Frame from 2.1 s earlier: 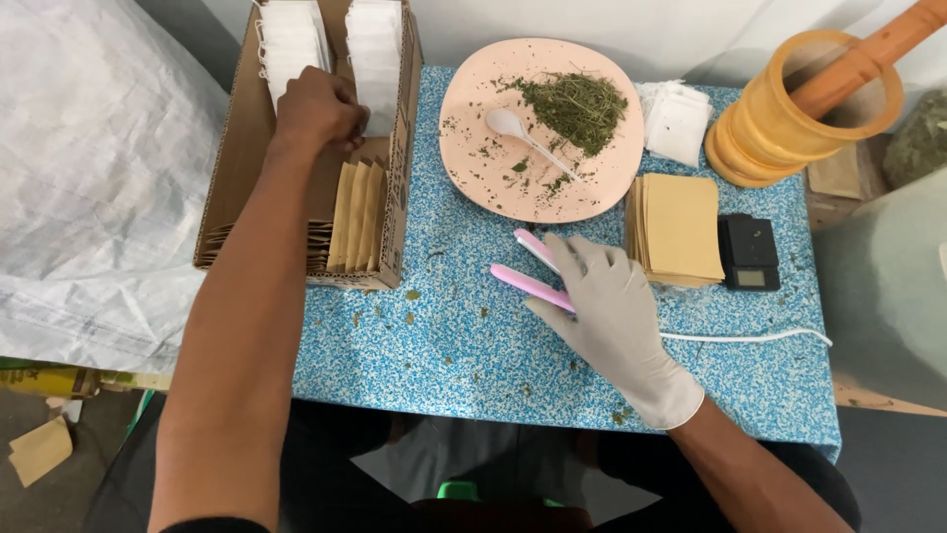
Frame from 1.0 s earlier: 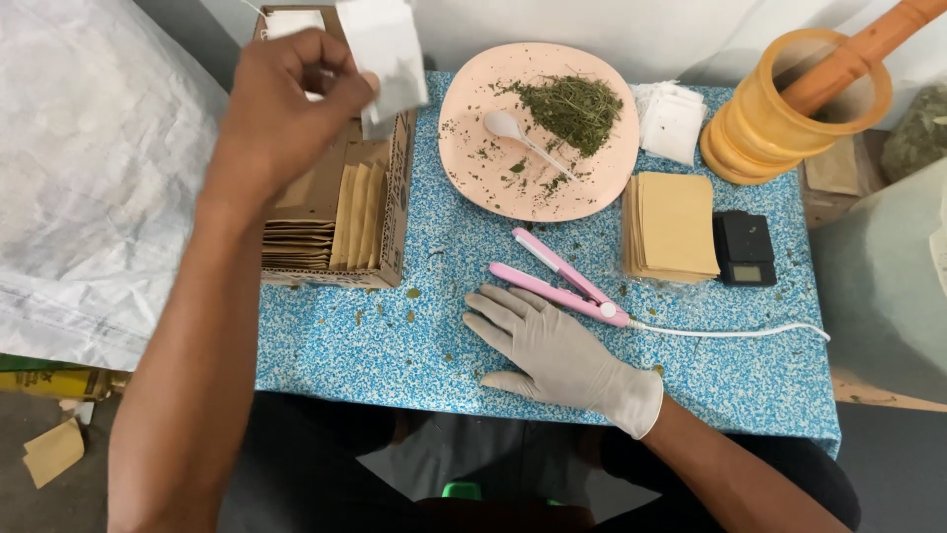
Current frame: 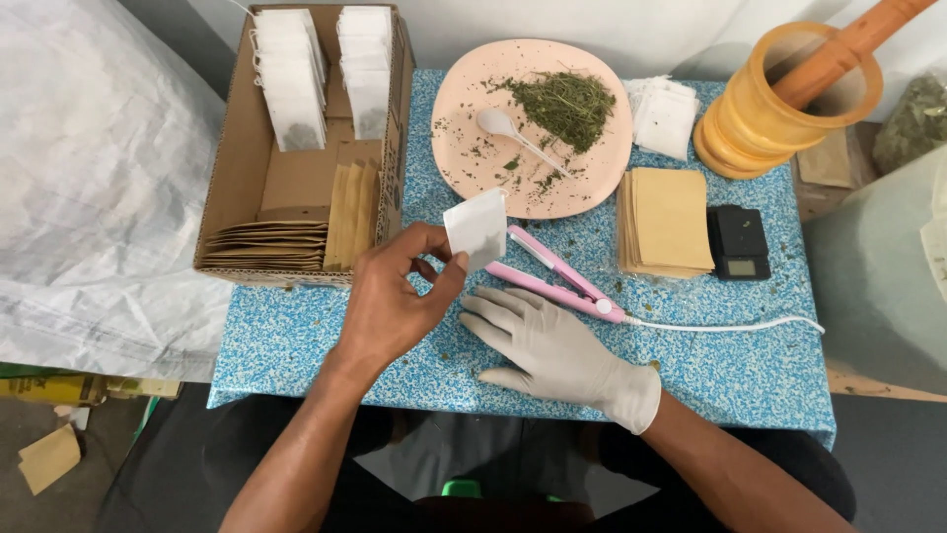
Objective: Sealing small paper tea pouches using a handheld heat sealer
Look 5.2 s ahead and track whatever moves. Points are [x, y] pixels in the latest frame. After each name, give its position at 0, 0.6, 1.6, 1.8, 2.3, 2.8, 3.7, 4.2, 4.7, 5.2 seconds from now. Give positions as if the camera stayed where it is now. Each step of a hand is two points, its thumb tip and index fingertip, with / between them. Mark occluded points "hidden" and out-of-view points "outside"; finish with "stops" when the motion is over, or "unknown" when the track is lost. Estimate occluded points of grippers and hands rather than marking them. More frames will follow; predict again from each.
white paper tea pouch: [476, 231] [511, 258] [547, 321] [549, 319] [531, 333] [523, 295] [525, 305] [532, 301] [531, 308] [498, 282]
left hand: [461, 258]/[459, 254] [484, 281]/[488, 280] [506, 314]/[513, 292] [479, 321]/[514, 302] [522, 325]/[519, 311] [508, 299]/[503, 283] [503, 295]/[514, 288] [487, 310]/[487, 300] [518, 306]/[525, 251] [473, 280]/[487, 230]
right hand: [473, 379]/[467, 321] [564, 276]/[566, 217] [606, 309]/[546, 325] [609, 324]/[549, 328] [532, 336]/[523, 320] [552, 291]/[542, 286] [536, 292]/[533, 295] [539, 289]/[535, 295] [540, 287]/[540, 288] [556, 259]/[569, 241]

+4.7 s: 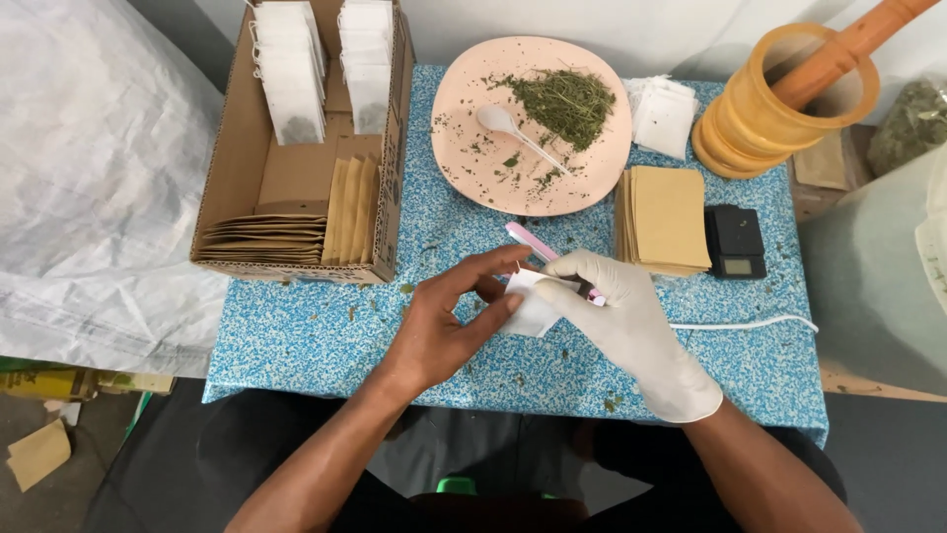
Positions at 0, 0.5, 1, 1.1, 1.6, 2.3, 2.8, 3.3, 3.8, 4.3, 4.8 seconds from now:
white paper tea pouch: [530, 303] [498, 276] [476, 255] [475, 255] [469, 247] [529, 241] [544, 251] [537, 257] [525, 251] [524, 255] [515, 261]
pink handheld heat sealer: [552, 274] [552, 274] [549, 275] [547, 274] [595, 244] [587, 229] [581, 235] [573, 240] [564, 237] [571, 234] [554, 243]
left hand: [516, 301]/[525, 246] [472, 275]/[487, 224] [457, 257]/[465, 204] [457, 258]/[462, 202] [452, 252]/[452, 191] [513, 244]/[523, 173] [525, 257]/[543, 195] [521, 259]/[540, 197] [514, 263]/[499, 164] [522, 267]/[529, 250] [509, 270]/[522, 251]
right hand: [538, 282]/[538, 284] [554, 254]/[568, 237] [542, 299]/[571, 246] [537, 298]/[566, 246] [604, 270]/[610, 226] [584, 258]/[576, 207] [557, 257]/[557, 211] [562, 263]/[557, 224] [555, 263]/[551, 223] [557, 264]/[551, 225] [542, 267]/[535, 234]

